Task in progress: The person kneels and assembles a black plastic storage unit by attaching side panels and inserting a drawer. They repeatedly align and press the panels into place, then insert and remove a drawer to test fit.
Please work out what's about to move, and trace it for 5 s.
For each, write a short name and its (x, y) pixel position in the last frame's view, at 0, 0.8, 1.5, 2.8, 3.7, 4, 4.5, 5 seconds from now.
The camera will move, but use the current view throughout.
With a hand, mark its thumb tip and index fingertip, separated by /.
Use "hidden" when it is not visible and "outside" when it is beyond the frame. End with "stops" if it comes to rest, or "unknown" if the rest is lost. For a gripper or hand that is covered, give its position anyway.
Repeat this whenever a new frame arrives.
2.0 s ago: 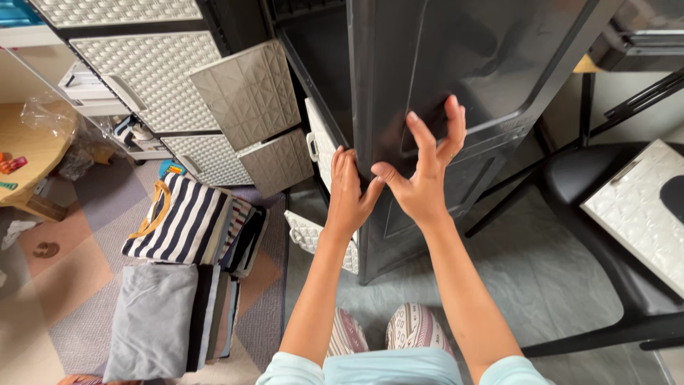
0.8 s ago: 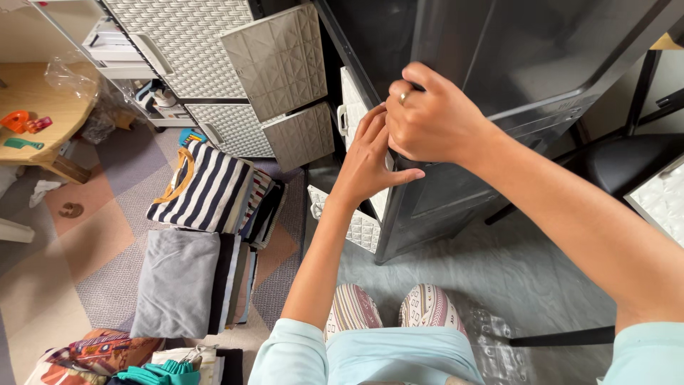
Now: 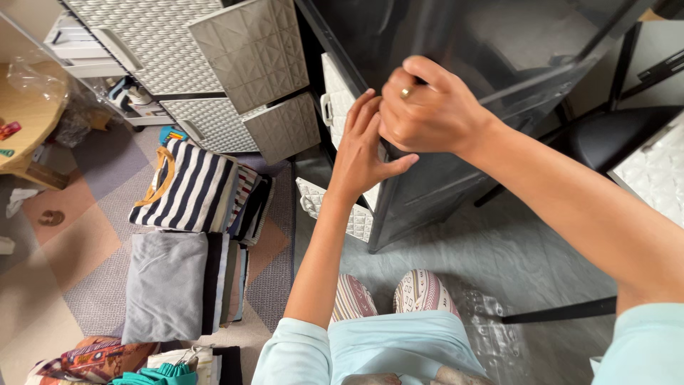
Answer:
black plastic storage unit: (417, 123) (413, 134) (420, 134) (426, 133) (399, 131) (390, 137) (388, 137) (373, 137)
black plastic side panel: (513, 43) (490, 51) (489, 65) (451, 50) (384, 41) (376, 49) (373, 53) (353, 49)
left hand: (416, 157)/(394, 110) (410, 134)/(387, 115) (409, 132)/(395, 119) (379, 131)/(356, 102) (334, 117)/(275, 109) (456, 123)/(408, 91) (442, 124)/(423, 100) (426, 128)/(386, 97)
right hand: (389, 100)/(411, 104) (433, 111)/(480, 77) (413, 143)/(485, 119) (492, 118)/(531, 104) (496, 81)/(493, 53) (496, 81)/(482, 61) (497, 86)/(484, 65) (473, 97)/(460, 97)

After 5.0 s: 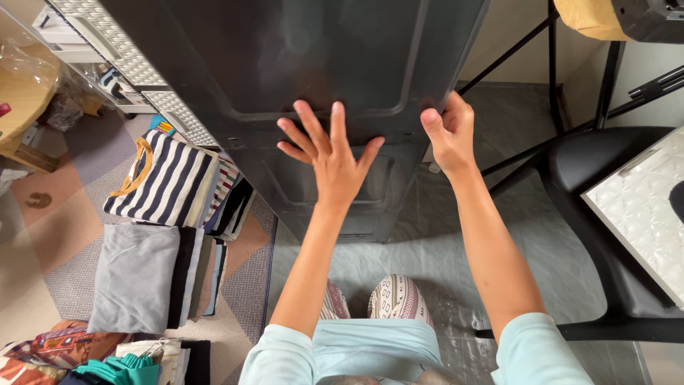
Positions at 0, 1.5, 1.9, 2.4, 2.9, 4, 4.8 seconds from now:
black plastic storage unit: (326, 144) (383, 160) (387, 154) (387, 151) (382, 146) (308, 91) (313, 85)
black plastic side panel: (305, 53) (433, 77) (430, 75) (436, 69) (446, 70) (422, 115) (412, 105)
left hand: (382, 138)/(335, 105) (342, 129)/(329, 120) (343, 146)/(323, 104) (353, 154)/(339, 132) (381, 163)/(359, 141) (350, 181)/(353, 164) (354, 188)/(349, 162)
right hand: (425, 109)/(421, 107) (545, 74)/(566, 66) (477, 123)/(529, 113) (464, 133)/(517, 118) (506, 98)/(544, 82) (342, 167)/(400, 132) (347, 139)/(362, 157)

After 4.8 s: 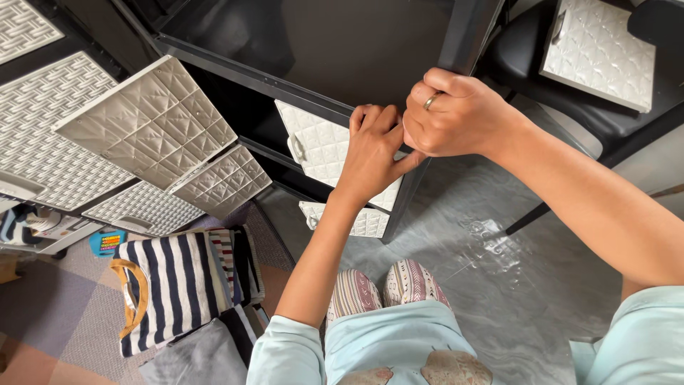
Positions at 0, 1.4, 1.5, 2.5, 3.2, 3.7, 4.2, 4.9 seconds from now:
black plastic storage unit: (331, 91) (343, 98) (342, 97) (340, 94) (334, 91) (333, 90) (328, 90) (336, 89)
black plastic side panel: (470, 43) (459, 50) (459, 47) (477, 57) (464, 52) (480, 34) (472, 31) (469, 39)
left hand: (423, 153)/(406, 135) (443, 123)/(437, 98) (441, 121)/(432, 106) (419, 133)/(394, 98) (405, 132)/(410, 108) (440, 138)/(421, 116) (433, 142)/(414, 119) (449, 122)/(418, 96)
right hand: (412, 110)/(438, 116) (446, 109)/(471, 60) (451, 108)/(485, 48) (420, 147)/(472, 100) (428, 123)/(469, 74) (417, 100)/(446, 105) (412, 96)/(431, 103) (478, 88)/(524, 38)

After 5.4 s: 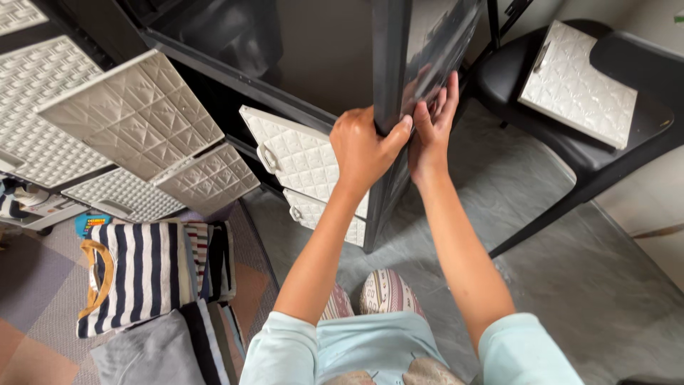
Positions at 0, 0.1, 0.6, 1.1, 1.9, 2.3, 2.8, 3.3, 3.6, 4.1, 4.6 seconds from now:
black plastic storage unit: (305, 96) (306, 99) (294, 100) (294, 106) (297, 102) (295, 99) (291, 96) (268, 32) (274, 13) stops
black plastic side panel: (425, 43) (420, 39) (397, 49) (394, 58) (394, 62) (392, 55) (412, 12) outside outside outside (388, 53)
left hand: (406, 119)/(391, 118) (404, 118)/(388, 118) (380, 125)/(366, 126) (381, 125)/(367, 124) (379, 120)/(364, 115) (378, 112)/(359, 104) (390, 127)/(380, 118) outside outside outside (480, 12)/outside
right hand: (421, 104)/(453, 72) (420, 103)/(445, 74) (391, 140)/(431, 79) (388, 140)/(426, 89) (389, 138)/(424, 88) (386, 125)/(416, 85) (395, 129)/(413, 106) (404, 70)/(394, 67) (461, 18)/(447, 22) (484, 31)/(472, 31) (450, 31)/(440, 30)

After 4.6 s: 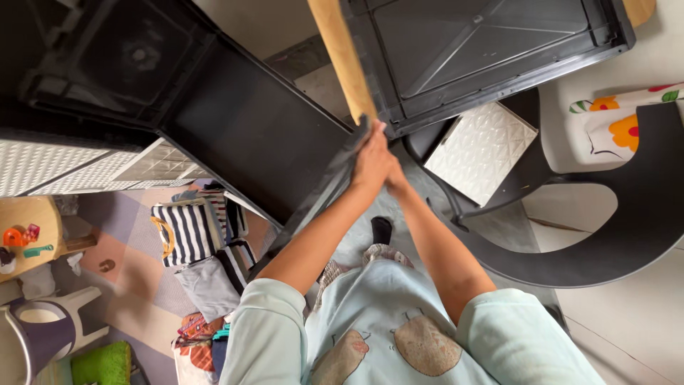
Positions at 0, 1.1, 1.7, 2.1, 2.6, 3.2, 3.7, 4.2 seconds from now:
black plastic storage unit: (256, 128) (250, 134) (250, 139) (251, 142) stops
black plastic side panel: (321, 192) (276, 242) (282, 250) (280, 245) (281, 247) (319, 204) (310, 217) (321, 210)
left hand: (384, 152)/(379, 133) (351, 183)/(349, 171) (350, 192)/(347, 182) (350, 194)/(347, 182) (356, 184)/(354, 173) (385, 174)/(388, 162) (289, 280)/(282, 265) (280, 292)/(269, 276)
right hand: (369, 151)/(368, 136) (349, 159)/(346, 151) (346, 160)/(345, 151) (348, 161)/(346, 152) (361, 150)/(357, 153) (385, 151)/(374, 145) (354, 193)/(356, 171) (323, 244)/(334, 202)

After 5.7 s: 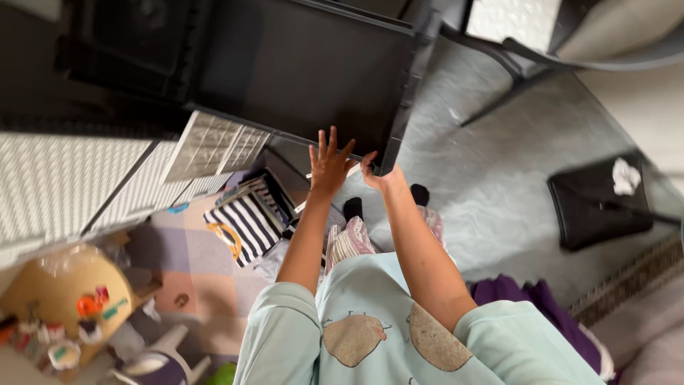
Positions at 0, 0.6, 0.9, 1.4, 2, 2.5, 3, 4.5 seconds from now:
black plastic storage unit: (305, 75) (297, 73) (299, 66) (300, 65) (304, 75) (294, 101) (308, 129) (321, 135)
black plastic side panel: (411, 86) (420, 97) (423, 99) (420, 97) (414, 97) (393, 91) (381, 93) (373, 102)
left hand: (355, 161)/(353, 139) (361, 163)/(358, 135) (361, 163)/(359, 135) (360, 162)/(358, 136) (384, 172)/(379, 160) (380, 175)/(370, 166) (365, 177)/(362, 166) (369, 147)/(359, 153)
right hand: (377, 150)/(371, 153) (382, 153)/(375, 153) (385, 157)/(377, 156) (379, 153)/(370, 153) (389, 168)/(386, 164) (394, 164)/(388, 158) (382, 150)/(386, 137) (375, 144)/(385, 101)

